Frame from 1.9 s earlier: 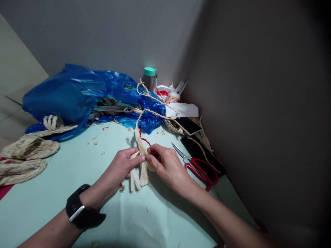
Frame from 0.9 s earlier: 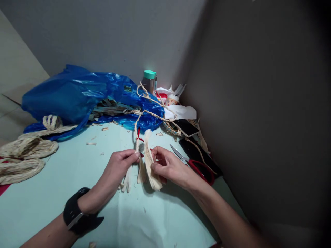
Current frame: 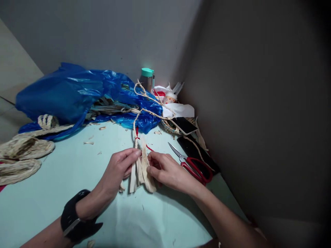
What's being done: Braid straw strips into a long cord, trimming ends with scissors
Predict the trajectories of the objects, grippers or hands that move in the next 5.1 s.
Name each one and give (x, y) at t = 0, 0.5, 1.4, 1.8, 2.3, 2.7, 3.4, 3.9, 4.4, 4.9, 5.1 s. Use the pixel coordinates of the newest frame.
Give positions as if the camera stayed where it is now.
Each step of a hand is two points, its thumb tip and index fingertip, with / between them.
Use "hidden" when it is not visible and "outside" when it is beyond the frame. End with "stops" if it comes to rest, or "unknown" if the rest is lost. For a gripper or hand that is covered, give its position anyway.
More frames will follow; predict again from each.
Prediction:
short wide straw strip: (146, 167) (144, 174) (146, 175) (146, 172) (146, 173) (146, 174) (149, 165) (150, 169) stops
left hand: (145, 156)/(145, 158) (148, 162)/(150, 164) (152, 165)/(149, 167) (151, 166)/(145, 167) (151, 167)/(148, 167) (152, 168)/(148, 167) (152, 167)/(146, 174) (151, 164)/(147, 169) (150, 164)/(145, 168) stops
right hand: (150, 169)/(151, 170) (148, 155)/(147, 153) (150, 157)/(152, 151) (153, 158)/(153, 146) (147, 162)/(149, 141) (152, 164)/(148, 143) (146, 162)/(150, 153) (146, 164)/(148, 154) (146, 169)/(151, 155) (149, 166)/(150, 158) (149, 166)/(150, 157)

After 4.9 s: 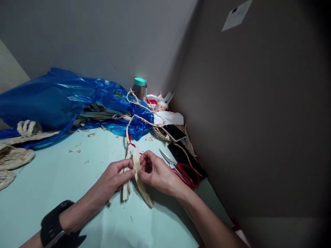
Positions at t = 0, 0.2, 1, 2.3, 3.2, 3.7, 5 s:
short wide straw strip: (139, 178) (138, 177) (141, 169) (139, 170) (130, 173) hidden hidden
long straw strip: hidden hidden hidden (190, 137) (158, 178) (139, 166) (139, 176)
left hand: (140, 171)/(135, 174) (140, 171)/(134, 173) (140, 173)/(138, 177) (141, 175)/(141, 178) (132, 160)/(137, 153) (137, 160)/(128, 143) (134, 160)/(131, 159)
right hand: (139, 174)/(140, 165) (138, 174)/(140, 164) (142, 158)/(146, 151) (195, 140)/(197, 133) (140, 150)/(146, 160) (136, 172)/(139, 176) (135, 164)/(136, 173)

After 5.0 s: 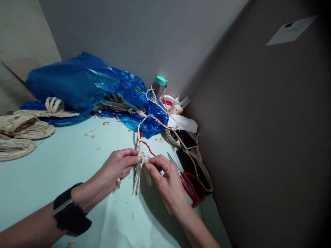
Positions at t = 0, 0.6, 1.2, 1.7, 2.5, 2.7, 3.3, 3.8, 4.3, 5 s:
long straw strip: (148, 176) (160, 201) (158, 208) (141, 211) (128, 211) (125, 210) (123, 213) (122, 222) (122, 213) (116, 214)
left hand: (145, 158)/(141, 156) (146, 158)/(143, 155) (146, 161)/(141, 165) (147, 162)/(142, 171) (142, 164)/(140, 153) (143, 164)/(141, 153) (136, 156)/(133, 160) (144, 177)/(143, 183) (146, 161)/(145, 161) (143, 164)/(140, 168)
right hand: (147, 163)/(146, 172) (144, 168)/(146, 173) (148, 168)/(152, 176) (141, 172)/(139, 170) (141, 160)/(136, 170) (140, 161)/(139, 173) (142, 161)/(137, 171) (146, 162)/(138, 164) (142, 162)/(139, 171) (145, 169)/(142, 175)

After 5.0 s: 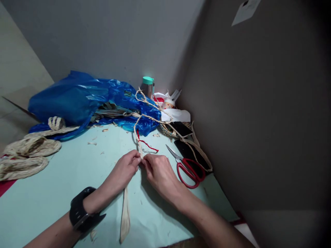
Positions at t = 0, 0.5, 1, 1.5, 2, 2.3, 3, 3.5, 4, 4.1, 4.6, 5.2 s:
long straw strip: (126, 203) (131, 196) (126, 201) (127, 204) (116, 207) (115, 212) (127, 199) (125, 199) (123, 203) (123, 203) (120, 201) (168, 199)
left hand: (143, 158)/(141, 163) (144, 157)/(143, 161) (145, 158)/(144, 161) (142, 159)/(141, 153) (142, 159)/(140, 162) (144, 159)/(142, 165) (141, 153)/(140, 154) (147, 159)/(145, 165) (144, 160)/(142, 167) (144, 160)/(142, 167) (145, 158)/(143, 162) (144, 164)/(142, 164)
right hand: (146, 162)/(144, 168) (154, 164)/(151, 165) (139, 165)/(142, 163) (141, 157)/(140, 159) (144, 157)/(141, 165) (144, 158)/(142, 168) (144, 157)/(147, 152) (142, 159)/(147, 154) (152, 160)/(155, 169) (148, 164)/(151, 172) (140, 169)/(145, 178) (143, 158)/(145, 171)

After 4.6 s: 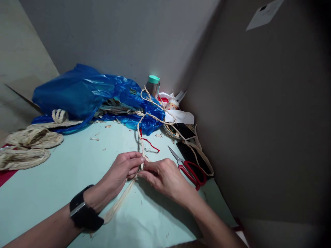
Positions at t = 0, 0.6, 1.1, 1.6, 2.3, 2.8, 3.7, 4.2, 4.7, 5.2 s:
long straw strip: (121, 200) (169, 201) (173, 194) (178, 192) (163, 196) (174, 196) (161, 192) (154, 190) (152, 188) (172, 177)
left hand: (148, 158)/(145, 162) (147, 164)/(145, 164) (147, 157)/(145, 160) (144, 154)/(142, 159) (146, 157)/(146, 156) (145, 158)/(148, 155) (144, 155)/(144, 156) (146, 154)/(145, 155) (146, 156)/(145, 156) (145, 156)/(147, 160)
right hand: (143, 169)/(147, 178) (146, 158)/(147, 171) (147, 161)/(146, 160) (153, 156)/(155, 163) (146, 161)/(146, 165) (149, 158)/(147, 159) (153, 156)/(149, 151) (146, 163)/(144, 168) (151, 161)/(153, 168) (144, 179)/(137, 177)

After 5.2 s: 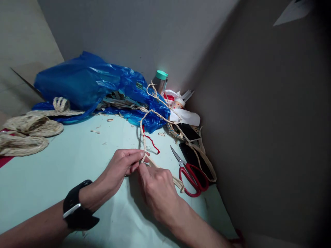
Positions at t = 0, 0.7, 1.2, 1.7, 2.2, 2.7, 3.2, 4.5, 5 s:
long straw strip: (173, 179) hidden hidden (164, 195) (172, 191) (179, 187) (135, 203) (137, 194) hidden
left hand: (147, 154)/(148, 159) (145, 157)/(144, 153) (143, 164)/(144, 168) (144, 153)/(141, 158) (148, 160)/(146, 161) (147, 160)/(149, 163) (147, 158)/(149, 160) (149, 156)/(146, 161) unknown
right hand: (144, 178)/(137, 176) (146, 159)/(139, 164) (144, 159)/(143, 170) (145, 158)/(148, 169) (149, 164)/(146, 158) (147, 178)/(144, 169) (151, 160)/(150, 154) (201, 155)/(197, 155) (204, 149)/(198, 149)

